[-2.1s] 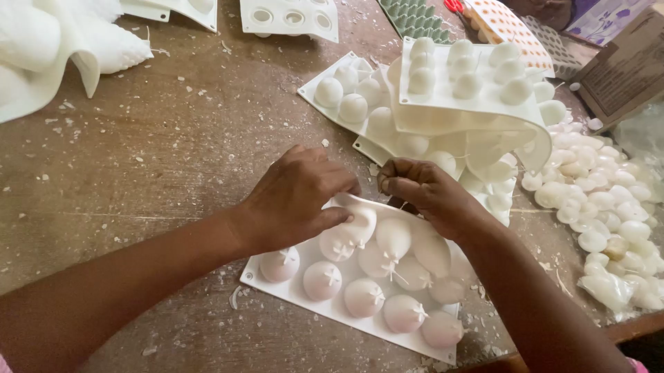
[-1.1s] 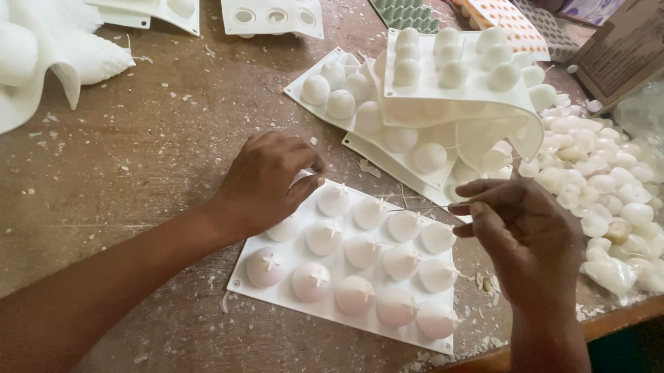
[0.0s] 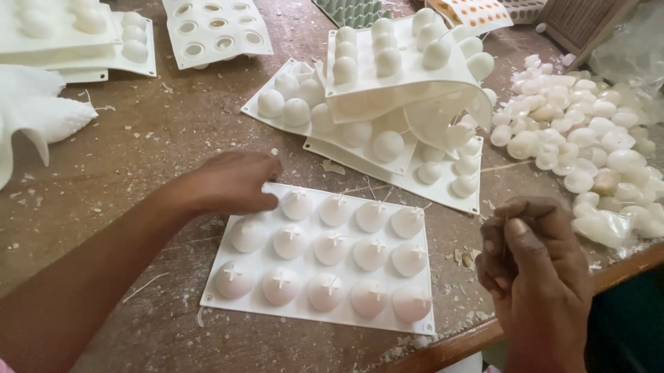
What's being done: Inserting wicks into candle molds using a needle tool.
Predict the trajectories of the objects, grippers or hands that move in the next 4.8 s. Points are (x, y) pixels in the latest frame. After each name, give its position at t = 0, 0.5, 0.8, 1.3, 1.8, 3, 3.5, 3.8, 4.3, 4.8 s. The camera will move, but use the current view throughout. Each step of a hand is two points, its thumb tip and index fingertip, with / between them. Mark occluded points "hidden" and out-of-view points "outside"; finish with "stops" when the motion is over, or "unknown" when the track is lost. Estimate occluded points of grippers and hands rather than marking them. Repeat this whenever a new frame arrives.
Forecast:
white silicone mold with fifteen pointed cavities: (327, 257) (332, 258) (351, 298) (327, 329) (326, 322) (316, 263) (317, 250) stops
thin metal needle: hidden hidden hidden hidden hidden hidden hidden (327, 313) (426, 267) (451, 261)
left hand: (270, 204)/(273, 178) (287, 226)/(289, 189) (314, 325)/(313, 326) (296, 362)/outside (316, 348)/(311, 363) (265, 215)/(249, 170) (358, 360)/(360, 341) (349, 328)/(349, 317) (290, 189)/(287, 182) (294, 180)/(284, 175)
right hand: (514, 224)/(506, 213) (433, 260)/(424, 254) (416, 286)/(413, 274) outside/(349, 349) outside/(367, 360) (461, 252)/(447, 222) (441, 344)/(404, 343) (402, 328)/(405, 315) (440, 299)/(445, 293) (460, 292)/(466, 289)

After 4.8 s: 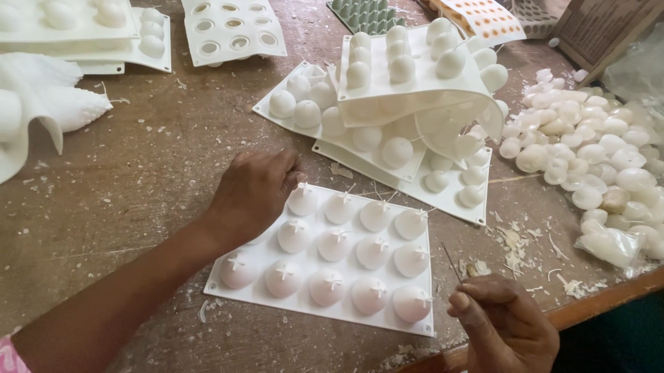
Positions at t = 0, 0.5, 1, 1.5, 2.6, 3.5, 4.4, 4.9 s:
thin metal needle: (452, 264) (432, 266) (387, 305) (324, 263) (356, 264) hidden (357, 272) (359, 278)
short white wick: hidden hidden hidden (535, 258) (502, 251) (380, 314) hidden hidden
left hand: (301, 178)/(292, 173) (306, 185)/(296, 183) (375, 310)/(384, 296) (323, 285)/(325, 271) (345, 296)/(356, 256) (333, 338)/(330, 334) (349, 321)/(342, 313) (361, 322)/(350, 321)
right hand: (460, 295)/(466, 293) (444, 296)/(448, 294) (392, 320)/(396, 320) (535, 266)/(541, 259) (499, 263)/(501, 260) (394, 322)/(398, 318) (375, 327)/(369, 301) (372, 324)/(376, 313)

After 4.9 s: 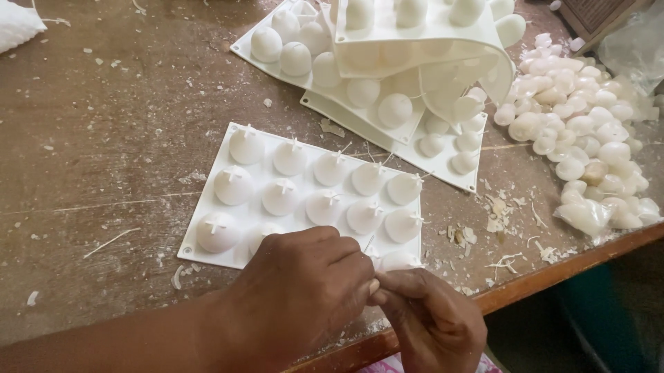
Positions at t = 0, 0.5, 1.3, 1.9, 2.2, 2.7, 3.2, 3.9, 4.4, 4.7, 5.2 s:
white silicone mold with fifteen pointed cavities: (313, 205) (313, 205) (313, 205) (313, 205) (313, 205) (313, 205) (313, 205) (313, 205) (313, 205) (311, 219) (306, 219)
thin metal needle: (368, 245) (371, 225) (378, 240) (385, 261) (383, 263) (383, 264) (383, 264) (378, 259) (385, 215) (332, 179) (298, 185)
short white wick: hidden (374, 289) (362, 297) (394, 254) (394, 255) (393, 256) (393, 254) (391, 254) (436, 205) (384, 165) (336, 176)
left hand: (369, 291)/(357, 289) (373, 281)/(373, 261) (359, 283)/(366, 271) (367, 293)/(386, 283) (365, 292)/(383, 285) (359, 293)/(377, 292) (357, 297)/(380, 288) (354, 290)/(376, 278) (263, 175)/(274, 152) (270, 196)/(267, 186) (268, 191)/(262, 187)
right hand: (375, 290)/(379, 280) (396, 281)/(391, 276) (403, 265)/(397, 262) (408, 253)/(406, 249) (407, 256)/(404, 252) (407, 258)/(403, 252) (405, 259)/(400, 250) (408, 252)/(390, 240) (457, 205)/(451, 203) (384, 166)/(383, 159) (337, 177)/(339, 175)

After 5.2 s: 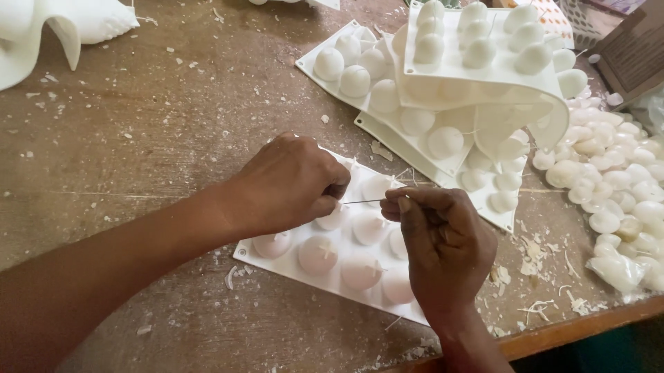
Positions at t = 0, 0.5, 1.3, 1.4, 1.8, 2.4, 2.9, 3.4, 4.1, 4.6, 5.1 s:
white silicone mold with fifteen pointed cavities: (358, 233) (357, 234) (361, 227) (365, 228) (376, 220) (381, 213) (382, 220) (381, 223) (372, 225) (369, 228) (364, 230)
thin metal needle: (367, 201) (354, 203) (378, 201) (385, 199) (404, 196) (417, 199) (415, 195) (400, 210) hidden hidden hidden
short white wick: (406, 197) (402, 196) (398, 195) (405, 193) (431, 185) (447, 185) (432, 193) (404, 196) (364, 201) stops
left hand: (329, 202)/(324, 197) (335, 208)/(324, 199) (292, 172)/(306, 151) (310, 177)/(316, 144) (336, 176)/(348, 168) (356, 189)/(368, 170) (353, 209)/(370, 168) (353, 216)/(364, 181) (326, 183)/(332, 166) (317, 196)/(315, 175) (277, 199)/(287, 166)
right hand: (407, 199)/(408, 197) (369, 207)/(372, 200) (396, 202)/(401, 196) (401, 201)/(407, 197) (429, 193)/(429, 191) (443, 192)/(448, 193) (431, 200)/(436, 199) (415, 209)/(417, 202) (475, 249)/(471, 228) (469, 250)/(466, 237) (471, 254)/(467, 237)

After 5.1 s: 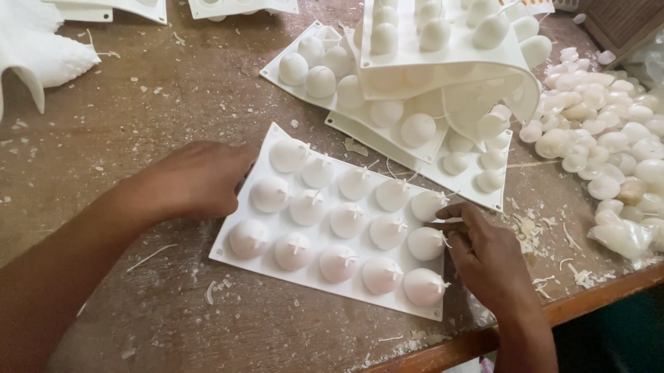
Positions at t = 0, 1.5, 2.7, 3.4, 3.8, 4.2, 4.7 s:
thin metal needle: hidden hidden hidden (376, 273) (356, 300) stops
small bunch of white wicks: (543, 284) (543, 284) (531, 273) (441, 297) (405, 285) (430, 321) (430, 321)
left hand: (246, 204)/(254, 170) (355, 291)/(361, 270) (319, 312)/(323, 298) (384, 300)/(385, 285) (380, 310)/(373, 304) (366, 303)/(362, 301) (373, 309)/(367, 302)
right hand: (450, 234)/(445, 218) (401, 295)/(412, 288) (543, 273)/(543, 263) (451, 282)/(445, 276) (418, 287)/(422, 277) (528, 232)/(524, 226) (453, 272)/(460, 254)

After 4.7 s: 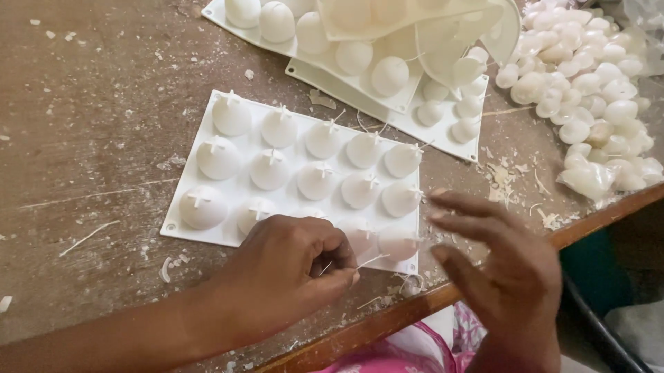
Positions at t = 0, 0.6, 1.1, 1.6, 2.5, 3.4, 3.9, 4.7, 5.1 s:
thin metal needle: (326, 267) (326, 260) (329, 258) (342, 258) (368, 258) (360, 257) (357, 256) stops
short white wick: (371, 260) (371, 267) (355, 270) (364, 262) (378, 248) (371, 251) (365, 248) (368, 244) (367, 250)
left hand: (346, 279)/(340, 271) (347, 266)/(339, 260) (348, 265)/(341, 258) (361, 281)/(369, 261) (358, 267)/(353, 236) (358, 283)/(370, 241) (356, 276)/(363, 230) (359, 280)/(353, 236) (357, 280)/(361, 238)
right hand: (432, 235)/(440, 215) (426, 231)/(424, 216) (370, 268)/(370, 255) (385, 260)/(379, 258) (391, 251)/(385, 248) (378, 252)/(383, 248) (375, 248)/(379, 244) (381, 245)/(377, 240) (378, 249)/(377, 247)

